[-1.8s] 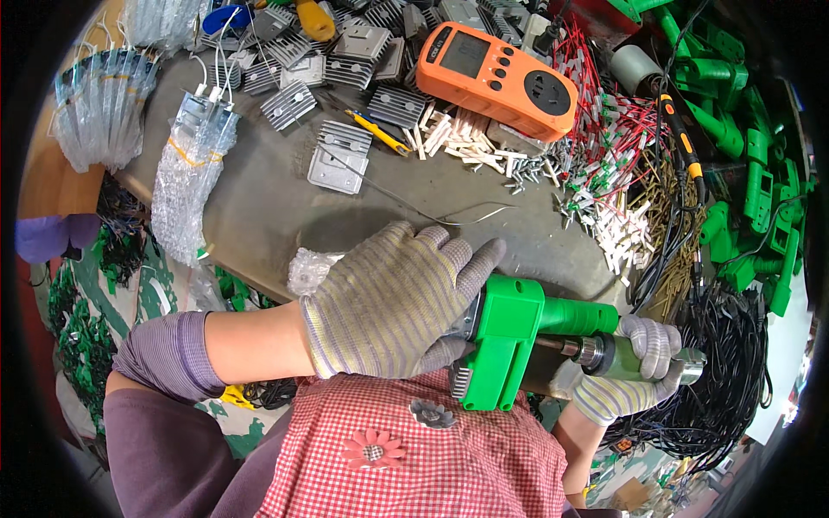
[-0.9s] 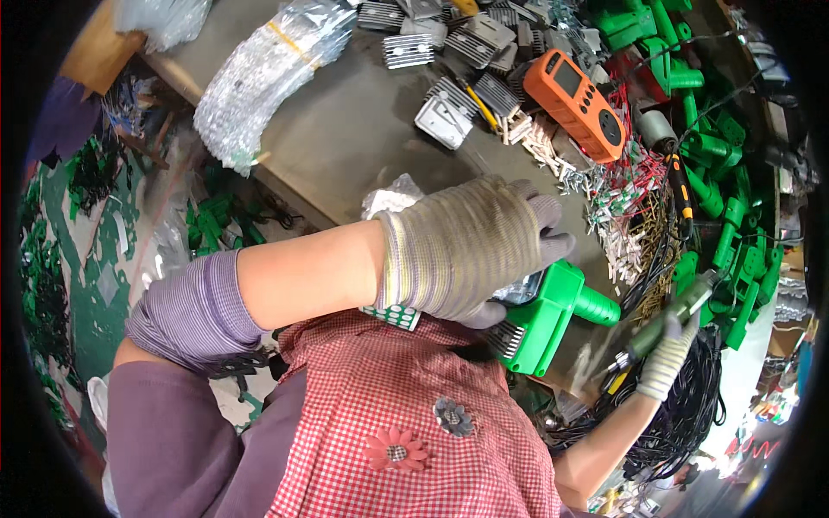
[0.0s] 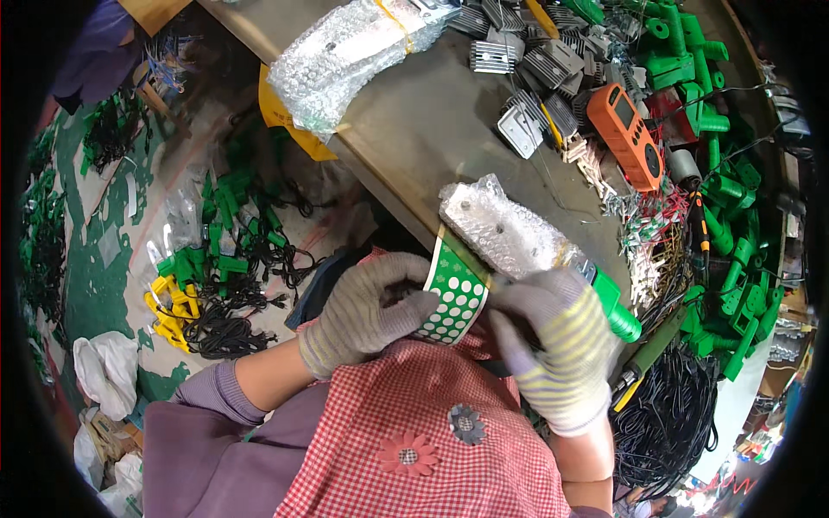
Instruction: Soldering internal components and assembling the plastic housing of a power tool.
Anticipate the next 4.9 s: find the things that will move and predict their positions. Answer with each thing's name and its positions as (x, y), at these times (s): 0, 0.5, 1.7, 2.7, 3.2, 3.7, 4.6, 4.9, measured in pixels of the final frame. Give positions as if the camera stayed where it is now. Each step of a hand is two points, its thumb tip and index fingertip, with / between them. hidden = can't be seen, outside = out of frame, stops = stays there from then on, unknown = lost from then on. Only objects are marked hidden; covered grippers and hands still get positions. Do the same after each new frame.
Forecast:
assembled green tool with wrapped heating plate: (544, 265) (544, 265) (558, 294) (650, 386) (280, 175) (217, 256) hidden hidden
bubble-wrapped heating plate with white wires: (350, 54) (350, 54) (350, 54) (350, 54) (350, 54) (350, 54) (437, 31) (494, 276)
left hand: (434, 302)/(441, 281) (435, 294)/(441, 286) (497, 279)/(564, 239) (519, 421)/(602, 171) (114, 52)/(113, 86) (240, 180)/(236, 173) (464, 53)/outside (512, 333)/(567, 280)
right hand: (498, 317)/(505, 299) (460, 311)/(473, 296) (608, 374)/(615, 365) (733, 250)/(763, 240) (697, 271)/(699, 267) (691, 275)/(695, 264) (572, 359)/(599, 342) (571, 357)/(602, 338)

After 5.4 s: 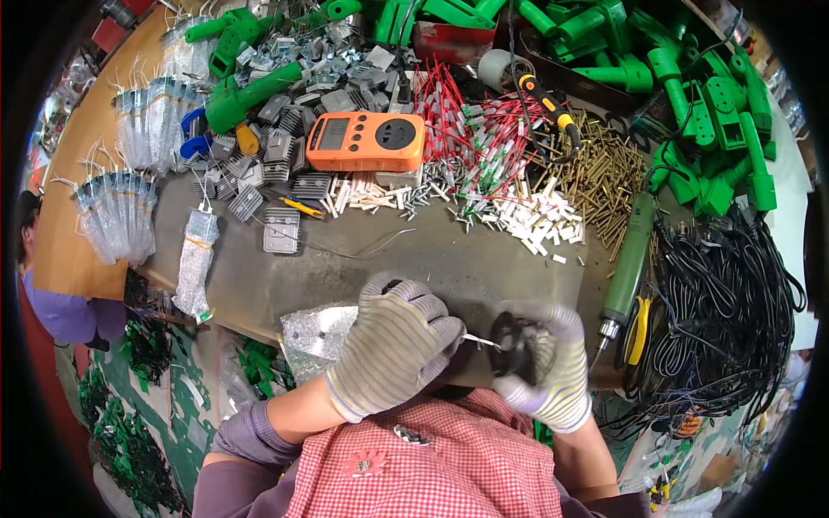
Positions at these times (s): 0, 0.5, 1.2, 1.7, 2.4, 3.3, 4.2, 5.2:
bubble-wrapped heating plate with white wires: (339, 339) (381, 337) (387, 337) (395, 338) (362, 334) hidden (395, 334) (395, 334)
black ring gasket: (509, 346) (442, 336) (440, 336) (444, 337) (438, 344) hidden (438, 333) (438, 333)
green plastic tool housing: hidden hidden hidden (678, 173) (673, 169) (546, 317) (350, 244) (369, 235)
green plastic tool housing: hidden hidden hidden hidden hidden hidden (629, 155) (652, 142)
black and yellow soldering iron: (549, 106) (549, 106) (549, 106) (549, 106) (549, 106) (549, 106) (549, 106) (539, 92)
left hand: (450, 344)/(448, 331) (406, 367)/(429, 290) (410, 369)/(434, 274) (420, 369)/(443, 277) (428, 376)/(452, 289) (449, 385)/(458, 313) (367, 343)/(348, 258) (404, 321)/(374, 245)
right hand: (490, 376)/(516, 315) (452, 370)/(450, 318) (440, 375)/(452, 342) (436, 376)/(456, 311) (663, 171)/(668, 173) (582, 285)/(553, 172) (615, 197)/(628, 109) (547, 96)/(543, 103)

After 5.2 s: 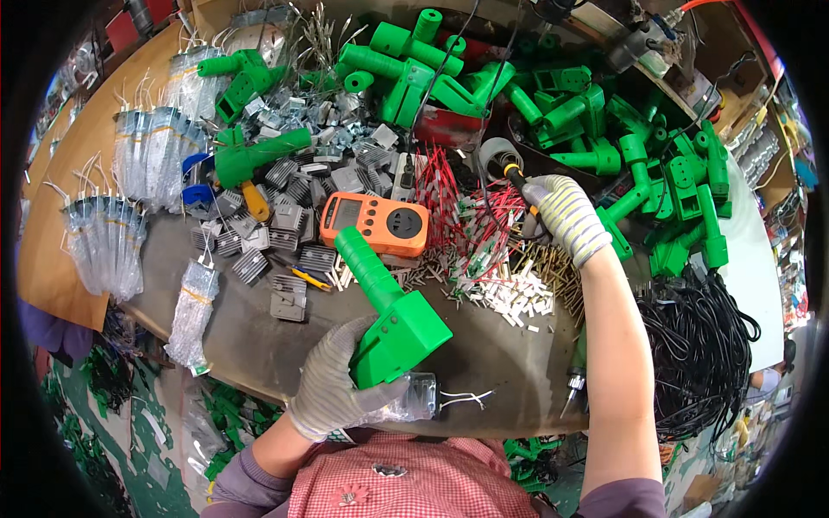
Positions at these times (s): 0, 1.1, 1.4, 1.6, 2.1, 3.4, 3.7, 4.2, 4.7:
bubble-wrapped heating plate with white wires: (395, 400) (395, 400) (395, 400) (395, 400) (395, 400) (395, 400) (395, 400) (395, 400) (368, 392)
green plastic tool housing: (395, 324) (418, 324) (416, 320) (405, 317) (427, 333) (415, 334) (452, 371) (460, 427) (484, 382)
long brass screws: hidden hidden hidden (557, 289) (449, 338) (447, 332) (442, 353) hidden hidden
left hand: (402, 386)/(373, 319) (399, 375)/(377, 320) (393, 372)/(375, 318) (375, 357)/(363, 313) (393, 359)/(383, 281) (390, 357)/(375, 302) (415, 382)/(394, 324) (437, 394)/(433, 310) (431, 429)/(455, 342)
right hand: (526, 186)/(521, 190) (558, 283)/(562, 274) (553, 304)/(558, 291) (557, 296)/(560, 277) (471, 341)/(477, 331) (472, 337)/(466, 326) (476, 338)/(507, 290) (481, 435)/(463, 422) (512, 411)/(498, 390)

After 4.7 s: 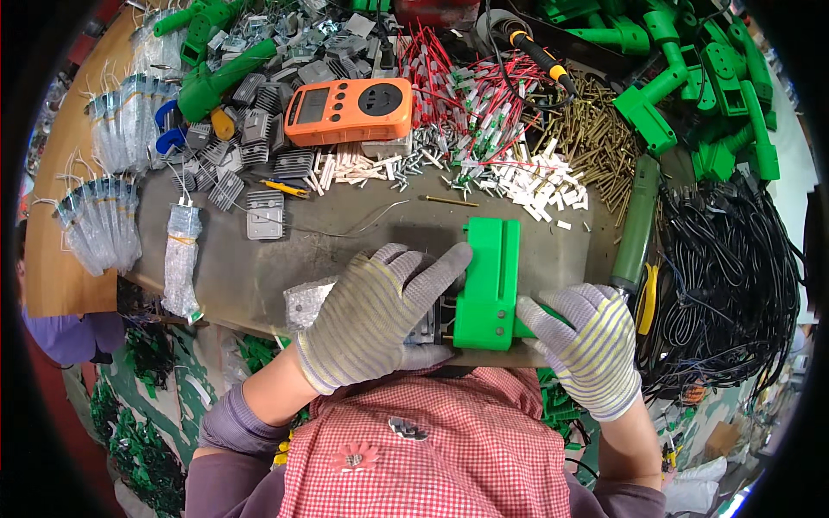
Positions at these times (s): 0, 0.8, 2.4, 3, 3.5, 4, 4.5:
olive green electric screwdriver: (635, 227) (646, 214) (615, 268) (613, 267) (605, 268) (599, 263) (616, 304)
bubble-wrapped heating plate with white wires: (363, 313) (342, 315) (338, 318) (339, 318) (365, 328) (350, 326) (355, 322)
black ring gasket: (427, 315) (411, 316) (413, 317) (415, 318) (420, 319) (421, 326) (412, 320)
green plastic tool housing: (492, 295) (462, 292) (455, 293) (455, 292) (456, 294) (455, 293) (449, 290)
left hand: (443, 356)/(464, 242) (433, 353)/(464, 222) (433, 352)/(471, 227) (434, 349)/(471, 228) (421, 362)/(408, 288) (428, 354)/(411, 293) (419, 354)/(408, 286)
right hand: (541, 335)/(524, 306) (620, 238)/(670, 205) (701, 254)/(667, 223) (696, 250)/(663, 224) (689, 250)/(661, 224) (670, 237)/(654, 218) (689, 280)/(668, 260)

